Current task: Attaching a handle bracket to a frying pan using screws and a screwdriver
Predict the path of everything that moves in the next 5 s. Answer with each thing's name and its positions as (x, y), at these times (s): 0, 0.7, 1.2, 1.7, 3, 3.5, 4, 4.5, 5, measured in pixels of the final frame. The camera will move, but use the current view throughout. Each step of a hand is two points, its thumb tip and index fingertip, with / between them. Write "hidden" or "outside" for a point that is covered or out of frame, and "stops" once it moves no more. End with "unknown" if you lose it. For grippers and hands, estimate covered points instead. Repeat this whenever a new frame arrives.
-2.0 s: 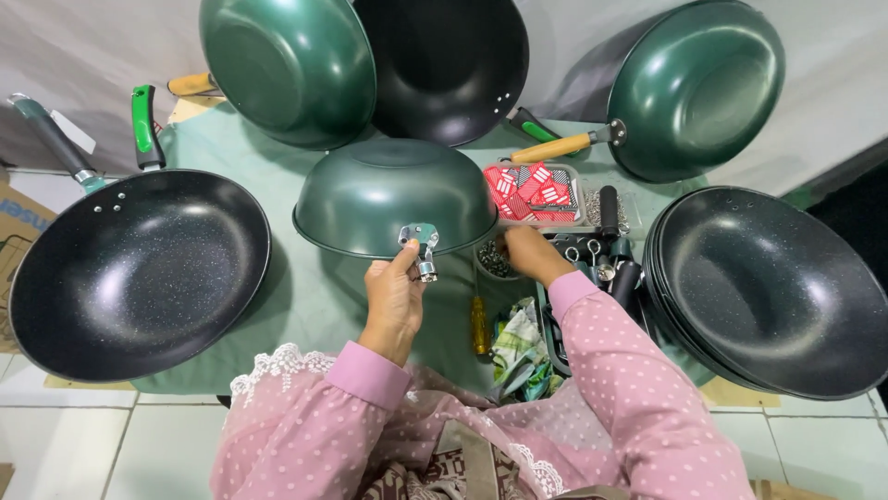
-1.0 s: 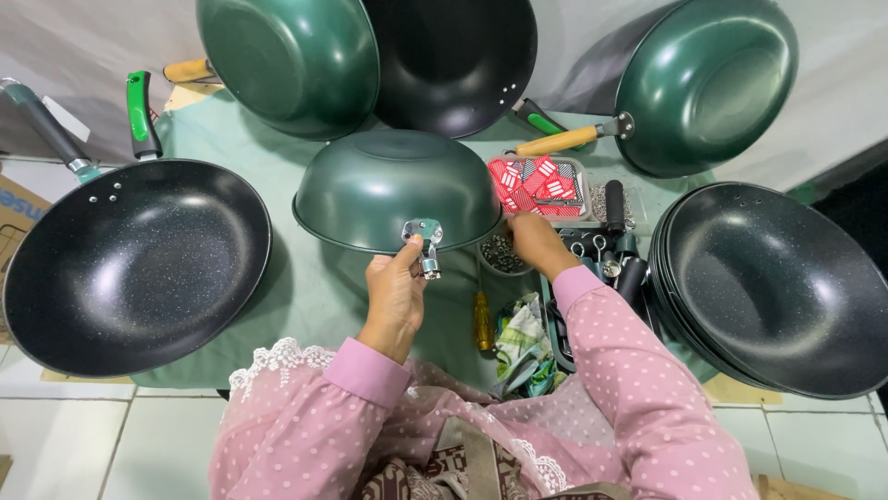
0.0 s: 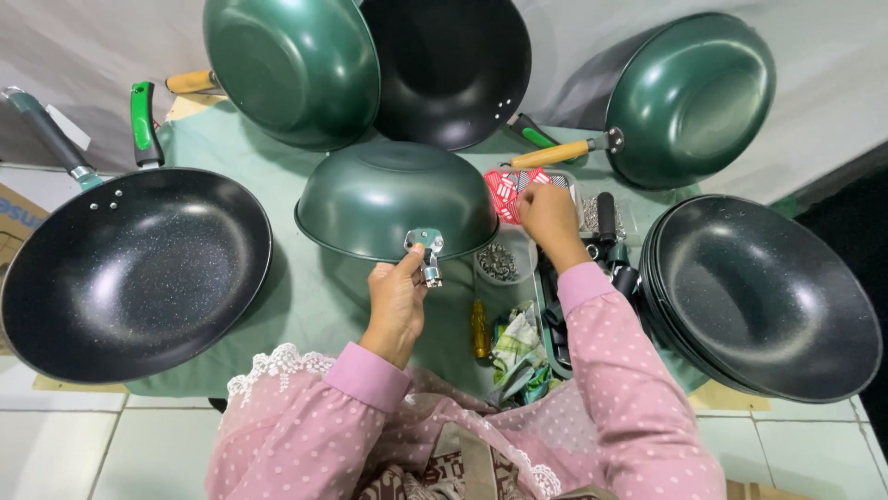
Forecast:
right hand: (525, 204)/(522, 206) (429, 232)/(428, 233) (431, 237)/(429, 234) (429, 234)/(429, 237) (433, 239)/(436, 238) (456, 210)/(458, 207) (436, 232)/(430, 235) (428, 239)/(437, 234) (457, 210)/(450, 198)

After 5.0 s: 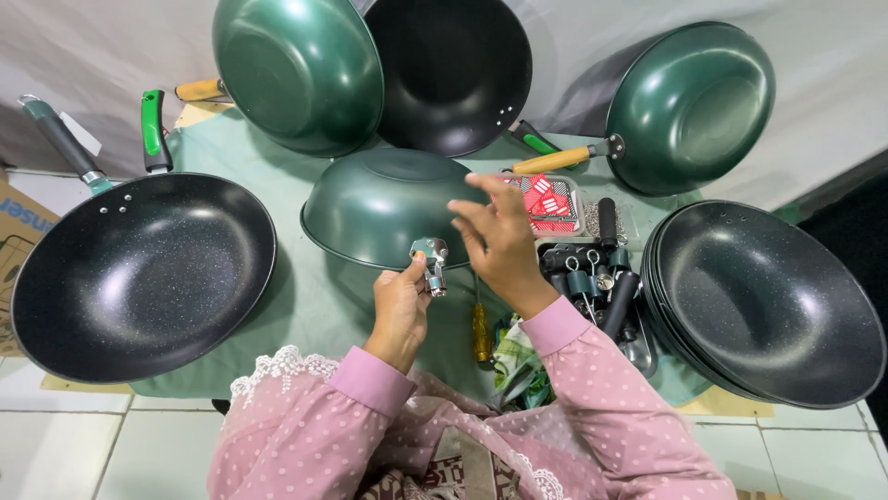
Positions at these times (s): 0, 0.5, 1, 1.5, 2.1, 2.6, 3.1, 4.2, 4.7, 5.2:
right hand: (455, 215)/(448, 203) (427, 239)/(430, 241) (428, 233)/(442, 236) (445, 223)/(445, 218) (424, 240)/(430, 241) (454, 210)/(454, 204) (436, 233)/(434, 228) (462, 207)/(460, 205) (429, 239)/(428, 240) (420, 243)/(436, 240)

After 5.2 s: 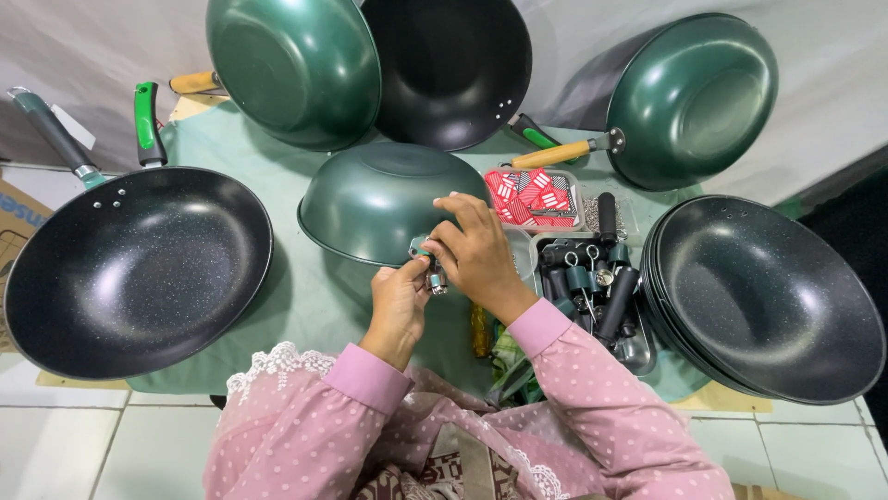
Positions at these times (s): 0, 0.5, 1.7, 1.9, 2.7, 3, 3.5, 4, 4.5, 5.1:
left hand: (431, 256)/(417, 258) (432, 258)/(417, 258) (432, 259)/(418, 258) (433, 257)/(418, 258) (431, 258)/(416, 261) (430, 258)/(415, 261) (430, 259)/(418, 258) (427, 255)/(414, 258) (414, 259)/(416, 255) (415, 257)/(416, 256)
right hand: (420, 240)/(436, 237) (453, 212)/(456, 210) (452, 212)/(451, 211) (441, 223)/(444, 219) (420, 239)/(428, 238) (421, 238)/(430, 235) (439, 225)/(439, 221) (424, 236)/(427, 237) (425, 234)/(431, 234) (495, 188)/(499, 184)

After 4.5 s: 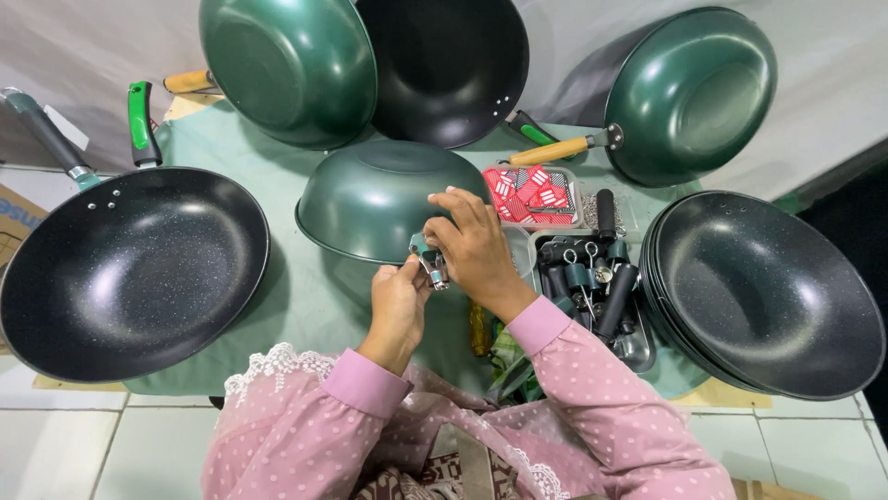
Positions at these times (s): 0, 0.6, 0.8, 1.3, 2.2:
right hand: (422, 232)/(428, 232) (493, 185)/(497, 180) (517, 212)/(515, 209) (495, 253)/(496, 254) (465, 310)/(476, 310)

